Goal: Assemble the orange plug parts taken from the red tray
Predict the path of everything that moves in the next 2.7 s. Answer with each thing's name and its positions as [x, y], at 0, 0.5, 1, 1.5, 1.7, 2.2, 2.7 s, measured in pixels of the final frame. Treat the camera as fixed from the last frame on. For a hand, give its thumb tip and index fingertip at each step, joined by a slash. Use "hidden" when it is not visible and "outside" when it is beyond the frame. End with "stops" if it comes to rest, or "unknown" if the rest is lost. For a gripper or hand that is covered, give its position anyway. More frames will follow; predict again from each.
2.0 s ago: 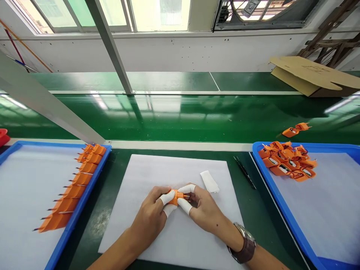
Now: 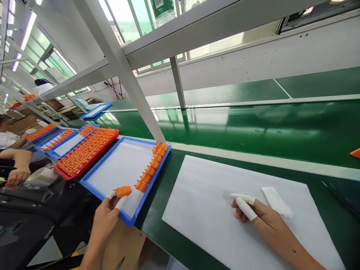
orange two-pin plug: [124, 191] [143, 159] [144, 157] [151, 154] stops
orange plug with open housing: [356, 153] [356, 153] [356, 153] [356, 153] [356, 153] [276, 139] [249, 206]
left hand: [124, 194]/[120, 188] [151, 161]/[151, 155] [151, 161]/[149, 153] unknown
right hand: [240, 202]/[234, 207] [237, 202]/[231, 204] [236, 203]/[228, 197] [252, 181]/[243, 168] [289, 156]/[274, 141] [276, 149]/[266, 141] [239, 197]/[226, 183]

